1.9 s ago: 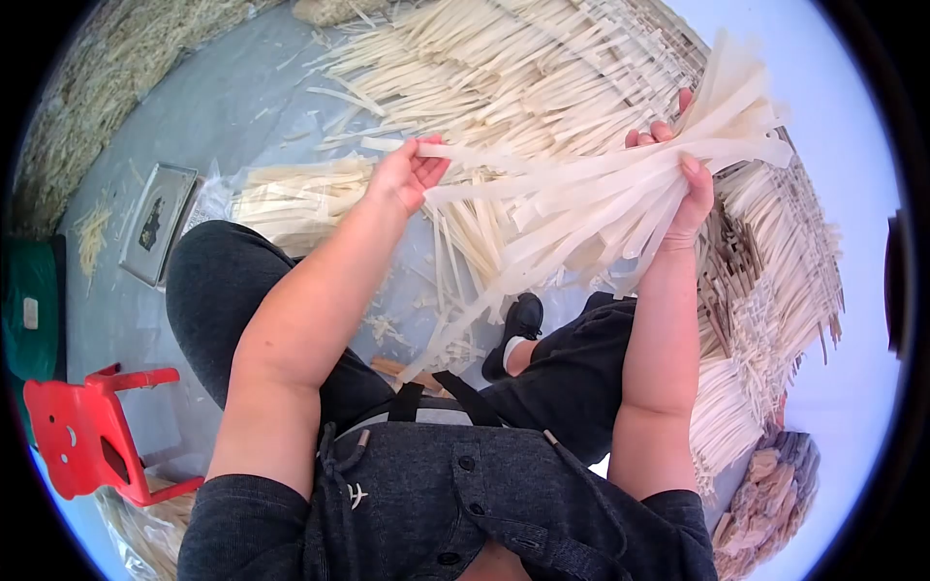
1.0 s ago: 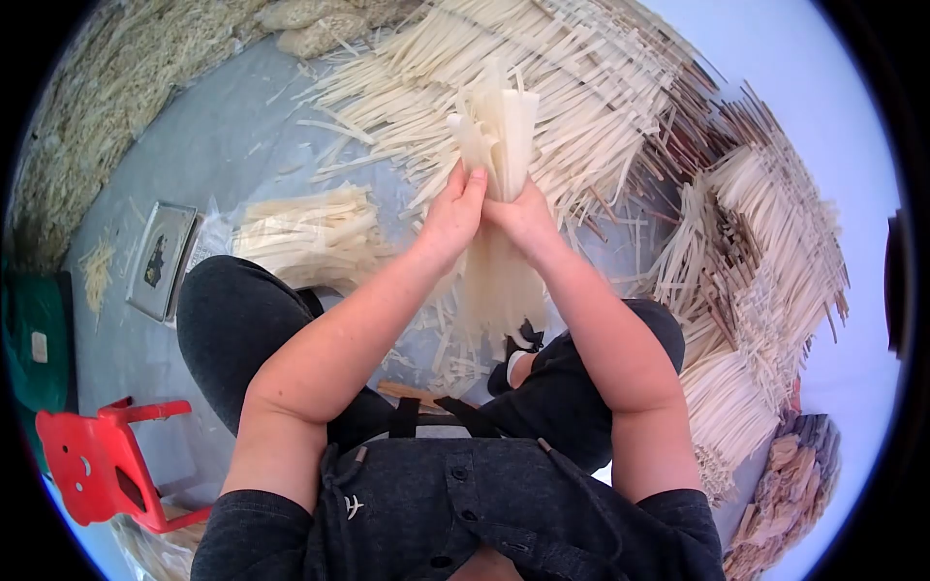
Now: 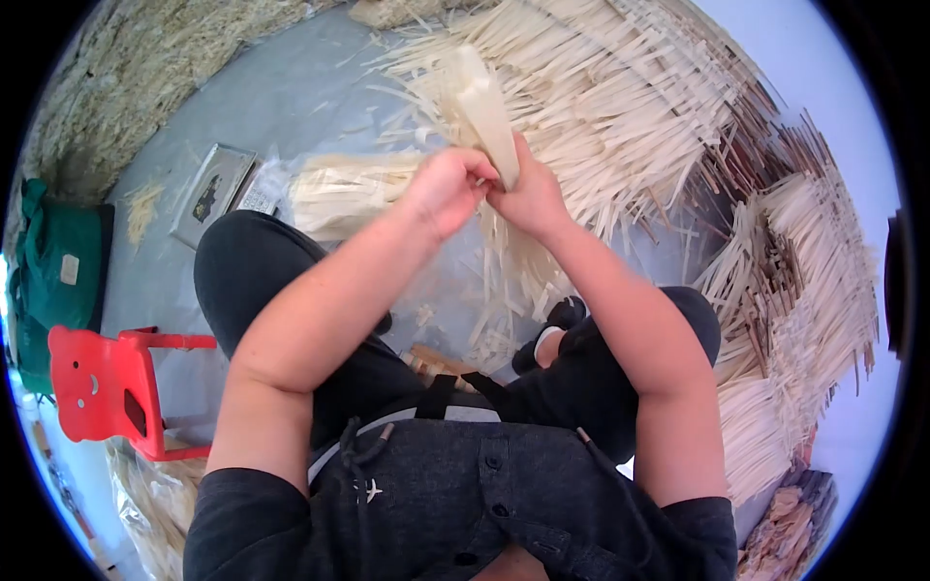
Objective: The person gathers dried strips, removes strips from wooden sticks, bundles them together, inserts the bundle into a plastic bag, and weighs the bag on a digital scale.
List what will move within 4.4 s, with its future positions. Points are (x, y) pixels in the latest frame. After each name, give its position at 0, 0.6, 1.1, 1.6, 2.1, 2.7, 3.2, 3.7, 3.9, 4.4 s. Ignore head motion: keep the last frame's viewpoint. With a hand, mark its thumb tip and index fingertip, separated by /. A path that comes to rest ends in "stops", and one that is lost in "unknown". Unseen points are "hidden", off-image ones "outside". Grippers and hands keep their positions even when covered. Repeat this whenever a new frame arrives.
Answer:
bundle of pale dried strips: (509, 182) (501, 134) (439, 139) (416, 157) (414, 156) (415, 180) (423, 166) (417, 187) (390, 173) hidden
left hand: (487, 164)/(493, 149) (350, 108)/(358, 111) (373, 187)/(364, 183) (374, 183)/(371, 182) (382, 180)/(382, 176) (352, 161)/(357, 157) (369, 160)/(372, 144) (375, 169)/(377, 156) (384, 162)/(393, 148) (285, 165)/(280, 162)
right hand: (489, 189)/(505, 128) (491, 135)/(493, 89) (441, 149)/(438, 114) (421, 168)/(413, 135) (418, 168)/(411, 133) (426, 185)/(398, 165) (383, 177)/(377, 161) (467, 147)/(475, 157) (419, 142)/(422, 148) (480, 160)/(483, 166)

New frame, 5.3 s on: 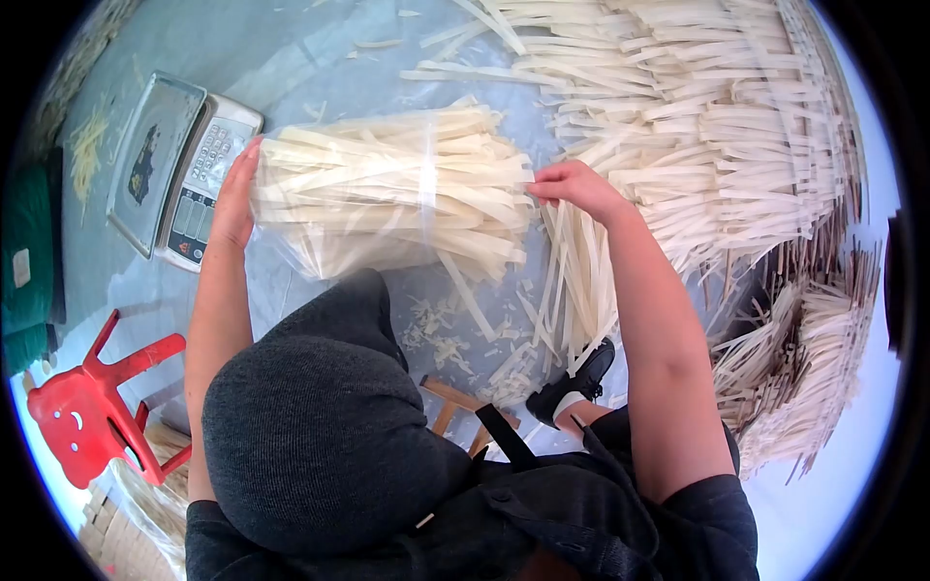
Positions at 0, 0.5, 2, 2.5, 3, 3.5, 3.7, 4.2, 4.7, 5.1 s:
clear plastic bag of strips: (378, 192) (386, 191) (354, 193) (360, 217) (412, 171) (422, 177) (415, 182) (437, 144) (241, 151) (122, 199)
digital scale: (177, 171) (177, 171) (177, 171) (177, 171) (165, 171) (168, 171) (173, 184) (126, 240) stops
left hand: (252, 149)/(264, 138) (268, 150)/(267, 135) (236, 208)/(240, 203) (262, 234)/(300, 226) (204, 144)/(186, 127) (203, 160)/(187, 140) (221, 176)/(202, 154) (371, 170)/(397, 162) (314, 213)/(356, 184) (178, 207)/(189, 171)
right hand: (533, 194)/(530, 193) (525, 183)/(522, 179) (414, 222)/(428, 180) (398, 195)/(400, 201) (516, 189)/(514, 186) (529, 187)/(528, 186) (543, 182)/(542, 181) (704, 167)/(673, 157) outside (71, 214)/(65, 173)

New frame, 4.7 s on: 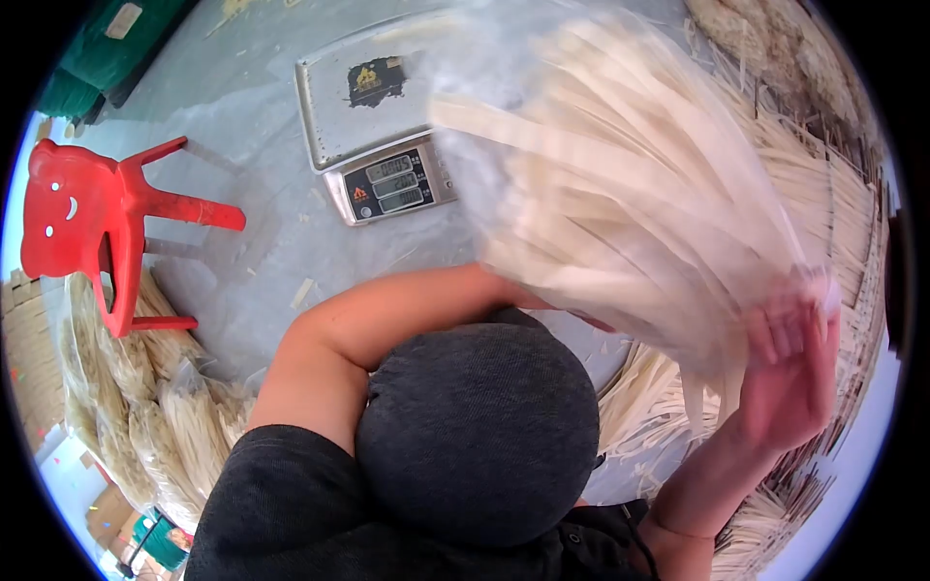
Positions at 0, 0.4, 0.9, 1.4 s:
clear plastic bag of strips: (618, 189) (431, 69) (413, 85) (413, 85)
left hand: (593, 265)/(623, 265) (463, 137)/(483, 112) (438, 161)/(464, 162) (508, 234)/(521, 241)
right hand: (818, 324)/(821, 273) (613, 97)/(579, 18) (517, 126)/(509, 74) (584, 280)/(574, 266)

